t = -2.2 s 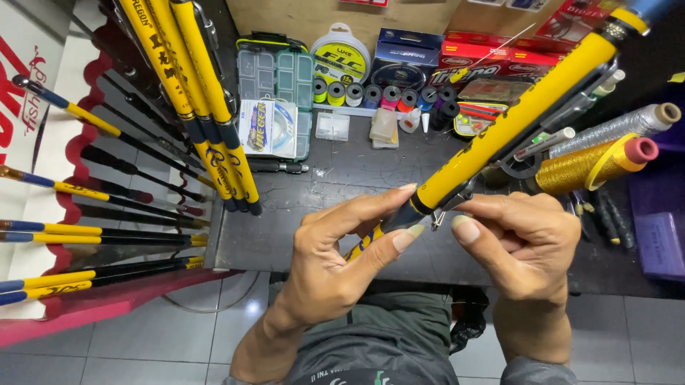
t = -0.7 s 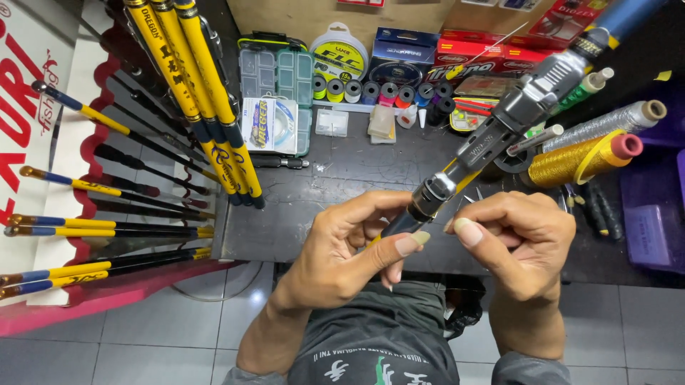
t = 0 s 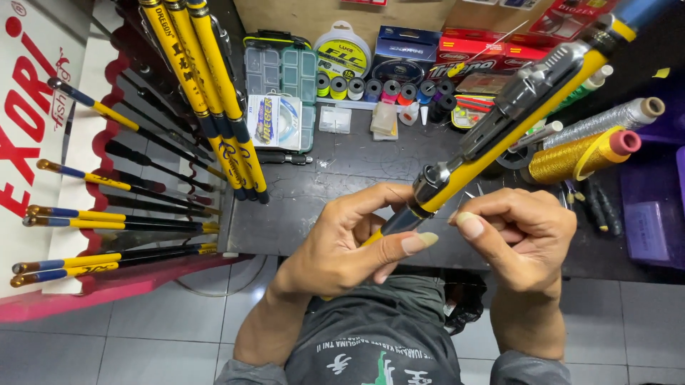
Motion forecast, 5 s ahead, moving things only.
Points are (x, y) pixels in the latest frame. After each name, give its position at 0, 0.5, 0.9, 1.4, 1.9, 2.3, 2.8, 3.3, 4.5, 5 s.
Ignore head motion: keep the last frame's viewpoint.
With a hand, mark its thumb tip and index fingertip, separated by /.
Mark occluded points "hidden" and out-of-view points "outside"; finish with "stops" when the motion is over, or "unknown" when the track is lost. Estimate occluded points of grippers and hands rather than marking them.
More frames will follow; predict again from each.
yellow and blue telescopic fishing rod: (497, 139) (494, 127) (504, 125) (509, 122) (498, 122) (509, 131) (517, 134) (519, 122) (487, 102) (502, 109)
left hand: (423, 243)/(432, 203) (433, 224)/(433, 196) (431, 222)/(421, 184) (437, 222)/(424, 172) (429, 217)/(427, 172) (431, 223)/(428, 190) (446, 230)/(434, 189) (440, 221)/(446, 187) (425, 193)/(405, 159) (443, 207)/(428, 158)
right hand: (463, 218)/(458, 220) (473, 212)/(464, 215) (480, 205)/(473, 208) (487, 202)/(479, 206) (491, 207)/(484, 210) (495, 211)/(487, 215) (498, 214)/(490, 217) (494, 217)/(486, 219) (497, 204)/(491, 206) (498, 207)/(490, 209)

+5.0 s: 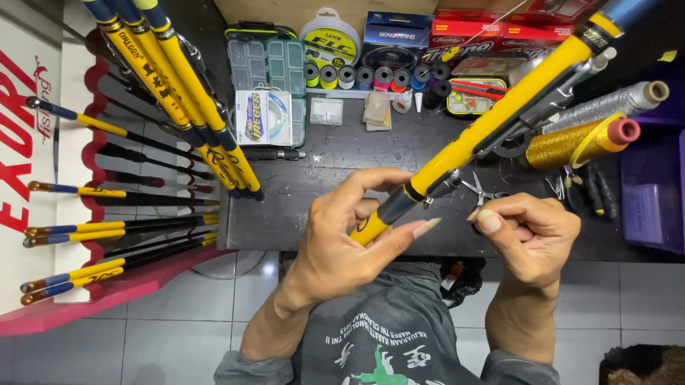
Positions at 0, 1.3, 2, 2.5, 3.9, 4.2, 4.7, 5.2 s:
yellow and blue telescopic fishing rod: (482, 128) (486, 137) (478, 133) (484, 142) (466, 149) (455, 151) (455, 141) (459, 144)
left hand: (423, 227)/(408, 177) (414, 226)/(409, 195) (409, 224)/(410, 192) (415, 232)/(405, 199) (407, 224)/(400, 208) (399, 222)/(387, 204) (394, 218)/(386, 196) (399, 222)/(393, 198)
right hand: (483, 214)/(477, 214) (486, 216)/(482, 217) (490, 219)/(484, 219) (490, 223)/(483, 223) (464, 213)/(468, 181) (445, 226)/(433, 193) (418, 199)/(380, 208) (411, 215)/(402, 202)

